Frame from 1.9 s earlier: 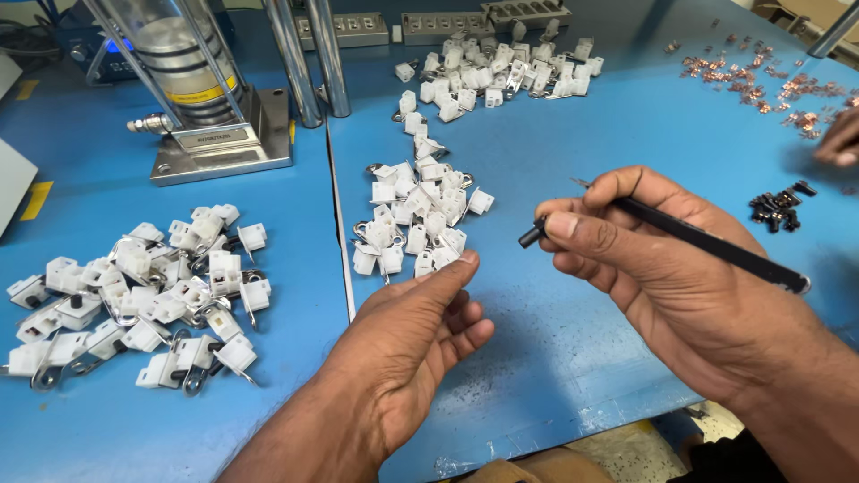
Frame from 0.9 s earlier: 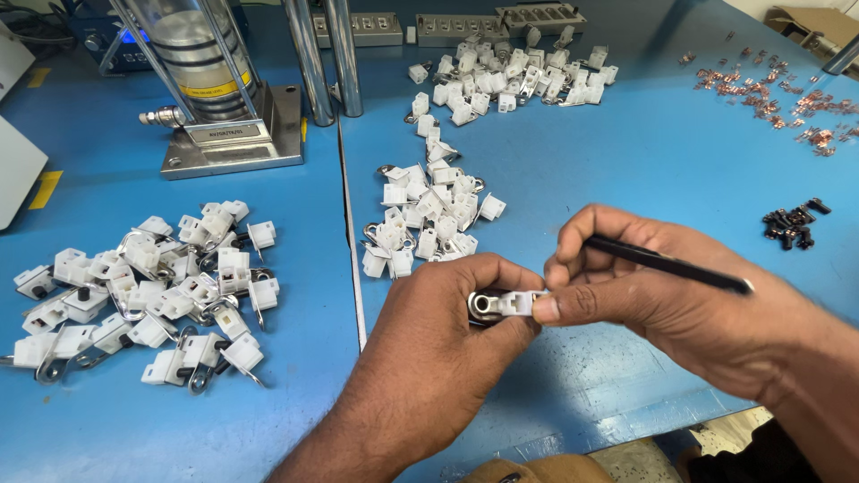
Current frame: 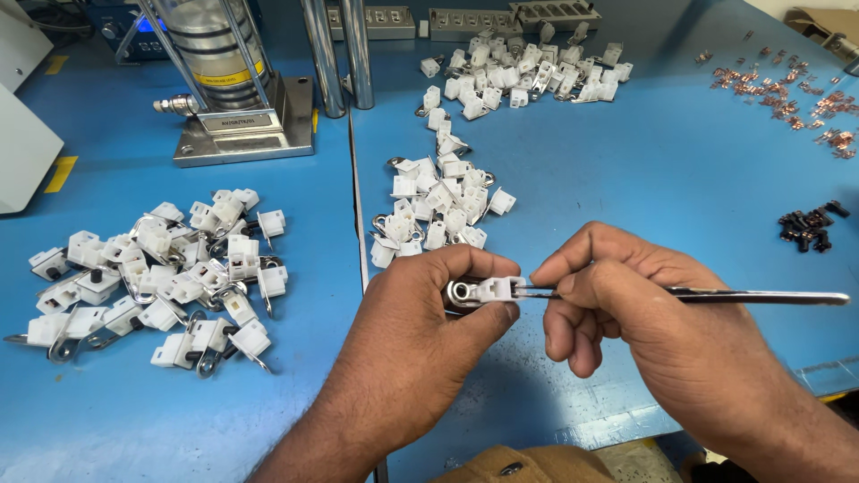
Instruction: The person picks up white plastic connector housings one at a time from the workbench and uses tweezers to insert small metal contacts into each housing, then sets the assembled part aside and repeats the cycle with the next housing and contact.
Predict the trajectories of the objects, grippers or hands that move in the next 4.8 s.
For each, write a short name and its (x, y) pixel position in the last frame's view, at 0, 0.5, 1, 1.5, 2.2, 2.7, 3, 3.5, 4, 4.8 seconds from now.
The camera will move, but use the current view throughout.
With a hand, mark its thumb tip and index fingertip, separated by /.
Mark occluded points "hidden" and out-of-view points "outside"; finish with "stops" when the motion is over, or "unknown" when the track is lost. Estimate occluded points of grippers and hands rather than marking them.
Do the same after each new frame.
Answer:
black tweezers: (685, 294) (650, 334) (744, 326) (739, 322) (719, 280) (705, 280) (705, 278) (655, 307) (702, 331) (664, 296)
white connector housing: (489, 290) (273, 208) hidden hidden hidden hidden hidden hidden hidden hidden
white connector housing: (502, 201) (502, 201) (502, 201) (537, 185) (582, 285) (517, 253) (522, 261) (507, 319) hidden hidden
black pin with copper contact: hidden (647, 289) (647, 289) (649, 281) (586, 260) (526, 240) (532, 248) hidden hidden hidden
bunch of black contact pins: (808, 228) (808, 228) (808, 228) (808, 228) (808, 228) (808, 228) (808, 228) (808, 228) (808, 228) (769, 240)
left hand: (504, 319)/(508, 294) (285, 234)/(283, 203) (477, 219)/(485, 185) (524, 212)/(526, 190) (582, 320)/(586, 276) (528, 282)/(516, 238) (537, 288)/(530, 248) (496, 346)/(505, 307) (417, 210)/(399, 175) (542, 259)/(501, 263)
right hand: (581, 281)/(560, 287) (585, 276)/(542, 324) (659, 308)/(686, 307) (661, 300)/(680, 301) (605, 270)/(620, 282) (638, 246)/(585, 244) (627, 245)/(583, 253) (589, 270)/(551, 306) (628, 266)/(599, 301) (741, 204)/(760, 209)

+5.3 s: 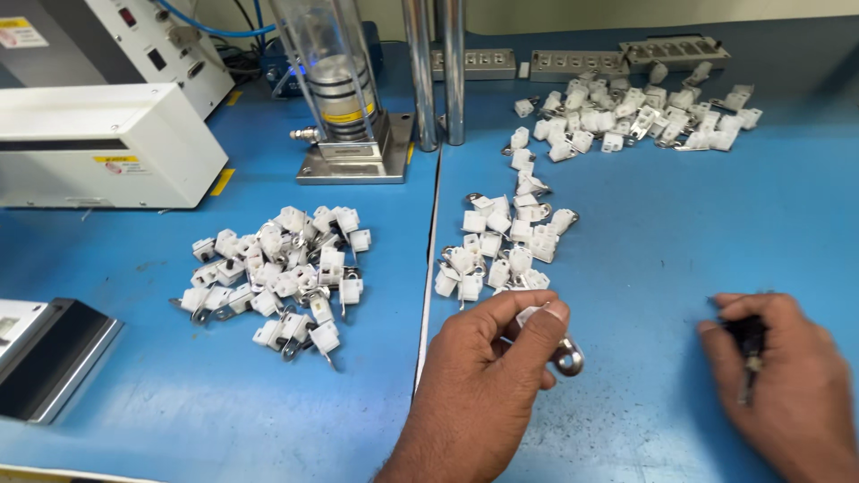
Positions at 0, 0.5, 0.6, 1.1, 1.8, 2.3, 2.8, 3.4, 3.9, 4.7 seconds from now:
black tweezers: (749, 360) (724, 347) (728, 351) (772, 349) (733, 356) (704, 355) (801, 365) (845, 373) (785, 310) (770, 347)
white connector housing: (548, 335) (512, 396) (518, 402) (553, 424) (505, 405) (483, 383) (485, 377) (563, 376) (561, 361) (622, 371)
bunch of black contact pins: (742, 331) hidden hidden hidden (711, 335) (691, 334) (713, 349) stops
left hand: (560, 309)/(560, 317) (538, 389)/(523, 405) (544, 405)/(521, 404) (562, 448)/(565, 411) (530, 417)/(518, 402) (508, 386)/(491, 376) (509, 377)/(493, 363) (590, 386)/(569, 374) (597, 369)/(572, 360) (641, 399)/(639, 354)
right hand: (716, 333)/(741, 319) (680, 327)/(705, 320) (682, 322)/(706, 316) (716, 315)/(741, 327) (676, 333)/(711, 334) (650, 333)/(678, 329) (741, 295)/(725, 308) (751, 347)/(768, 333) (692, 312)/(707, 311) (653, 346)/(668, 344)

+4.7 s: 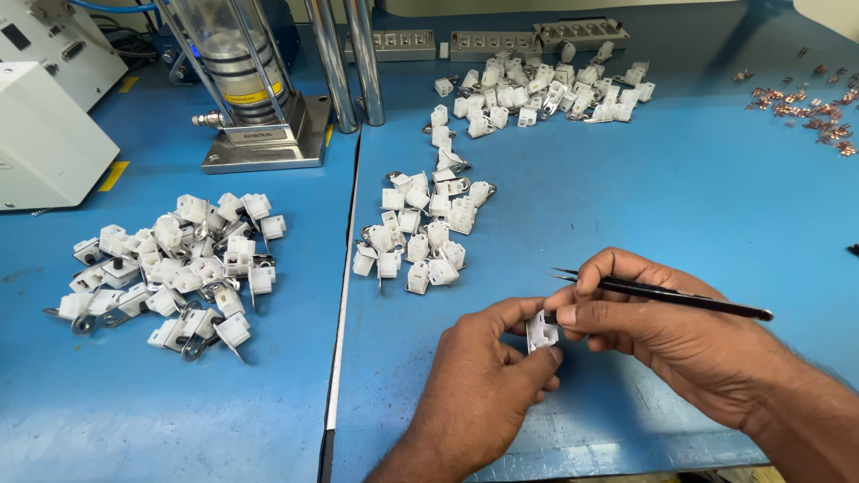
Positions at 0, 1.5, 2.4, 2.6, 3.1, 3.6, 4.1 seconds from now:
black tweezers: (666, 295) (678, 362) (750, 361) (776, 380) (681, 273) (724, 258) (690, 319)
white connector housing: hidden hidden hidden hidden (509, 248) (542, 314) (570, 312)
black pin with copper contact: hidden hidden hidden hidden hidden (612, 256) (580, 287)
left hand: (557, 357)/(557, 315) (523, 366)/(536, 315) (463, 214)/(443, 194) (461, 226)/(440, 215) (529, 244)/(513, 255) (564, 340)/(550, 311) (605, 335)/(589, 311)
right hand: (569, 306)/(583, 304) (601, 321)/(562, 342) (683, 303)/(650, 338) (700, 310)/(668, 345) (623, 287)/(634, 267) (628, 257)/(641, 240) (594, 307)/(602, 281)

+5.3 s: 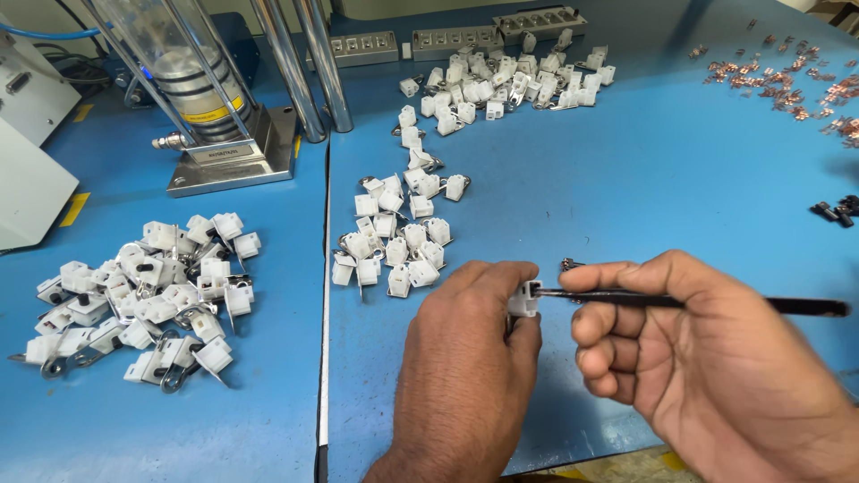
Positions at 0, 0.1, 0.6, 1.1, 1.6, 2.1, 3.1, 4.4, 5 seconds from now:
black tweezers: (698, 301) (697, 302) (662, 320) (692, 280) (720, 289) (604, 236) (710, 236) (686, 326) (648, 340)
white connector housing: (525, 298) (530, 291) (521, 330) hidden hidden hidden hidden hidden hidden
white connector housing: hidden hidden hidden hidden (308, 252) (473, 368) (537, 297) (520, 314) (474, 326)
black pin with copper contact: hidden hidden hidden hidden hidden hidden (542, 280) (528, 300) hidden
left hand: (532, 318)/(532, 267) (532, 314)/(531, 266) (515, 348)/(528, 301) (261, 264)/(226, 220) (335, 248)/(305, 263) (465, 309)/(484, 330) (558, 326)/(551, 285) (527, 343)/(520, 299) (475, 345)/(477, 309)
right hand: (630, 262)/(566, 282) (623, 259)/(563, 278) (594, 291)/(546, 317) (647, 227)/(603, 278) (647, 295)/(670, 287) (568, 269)/(584, 252) (686, 200)/(632, 245) (622, 285)/(568, 308) (592, 304)/(546, 334)

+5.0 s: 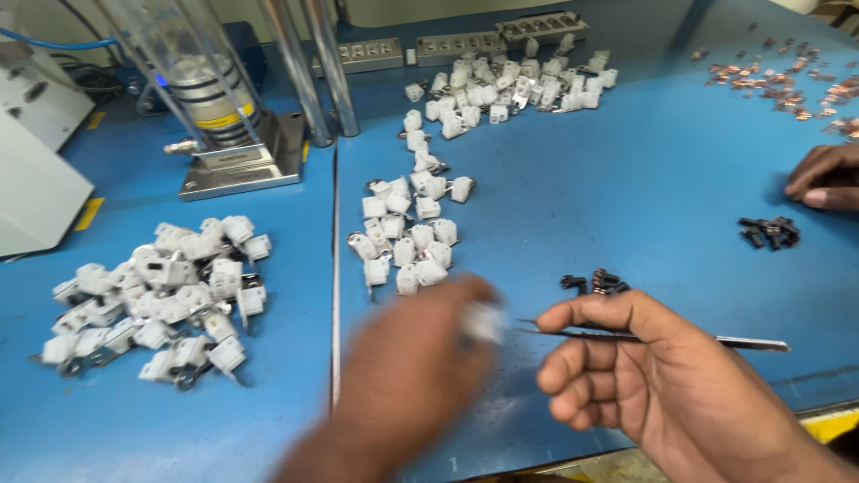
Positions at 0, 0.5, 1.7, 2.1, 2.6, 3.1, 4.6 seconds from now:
black tweezers: (655, 337) (772, 294) (700, 260) (685, 298) (660, 319) (691, 295) (739, 275)
white connector housing: (483, 323) (288, 279) stops
white connector housing: (376, 271) (377, 272) (525, 296) (517, 286) (520, 315) hidden hidden
left hand: (483, 344)/(484, 308) (392, 300)/(381, 262) (548, 320)/(538, 284) (536, 306)/(526, 269) (511, 335)/(523, 291) (305, 248)/(296, 206) (587, 342)/(573, 306)
right hand: (598, 302)/(553, 333) (691, 247)/(665, 278) (634, 233)/(608, 253) (658, 264)/(579, 292) (609, 291)/(552, 310) (654, 253)/(604, 273) (651, 291)/(670, 272)

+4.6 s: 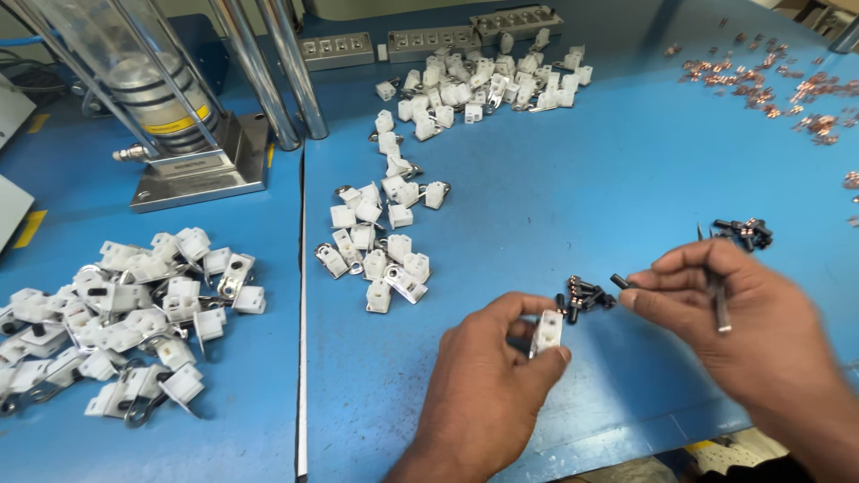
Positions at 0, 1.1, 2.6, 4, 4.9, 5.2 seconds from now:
black tweezers: (714, 279) (697, 306) (633, 357) (652, 325) (779, 258) (733, 264)
white connector housing: (546, 334) (524, 301) (414, 350) hidden hidden hidden
white connector housing: hidden hidden hidden (538, 223) (604, 230) (607, 262)
black pin with copper contact: (621, 283) (536, 286) hidden hidden hidden hidden
black pin with copper contact: hidden hidden hidden (588, 316) (636, 250) hidden
left hand: (565, 354)/(550, 315) (545, 326)/(524, 288) (426, 378)/(421, 332) (569, 200)/(540, 221) (588, 242)/(607, 209) (586, 275)/(609, 239)
right hand: (628, 296)/(647, 276) (701, 281)/(605, 281) (603, 304)/(546, 345) (587, 336)/(617, 329) (677, 252)/(699, 245) (649, 275)/(672, 271)

